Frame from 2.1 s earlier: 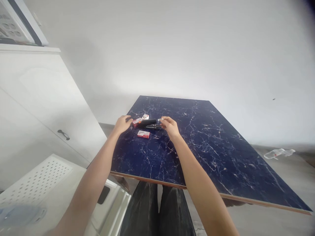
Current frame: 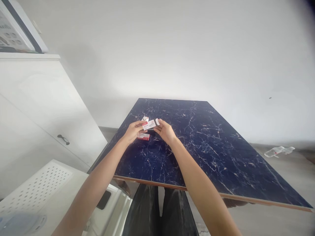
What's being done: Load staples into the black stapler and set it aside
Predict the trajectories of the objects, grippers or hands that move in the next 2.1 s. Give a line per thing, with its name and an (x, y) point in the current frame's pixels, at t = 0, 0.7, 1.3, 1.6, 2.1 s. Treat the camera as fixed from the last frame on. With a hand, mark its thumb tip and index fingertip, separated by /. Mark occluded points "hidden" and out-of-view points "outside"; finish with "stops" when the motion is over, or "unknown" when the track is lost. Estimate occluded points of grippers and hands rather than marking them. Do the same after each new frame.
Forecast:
red and white staple box: (150, 125) (150, 125) (146, 122) (139, 118) (136, 124)
left hand: (147, 126)/(147, 123) (146, 127)/(148, 122) (143, 123)/(144, 120) (136, 119)/(137, 117) (136, 127)/(136, 124)
right hand: (158, 121)/(156, 122) (156, 125)/(154, 129) (147, 131)/(151, 116) (150, 131)/(151, 119) (158, 129)/(157, 123)

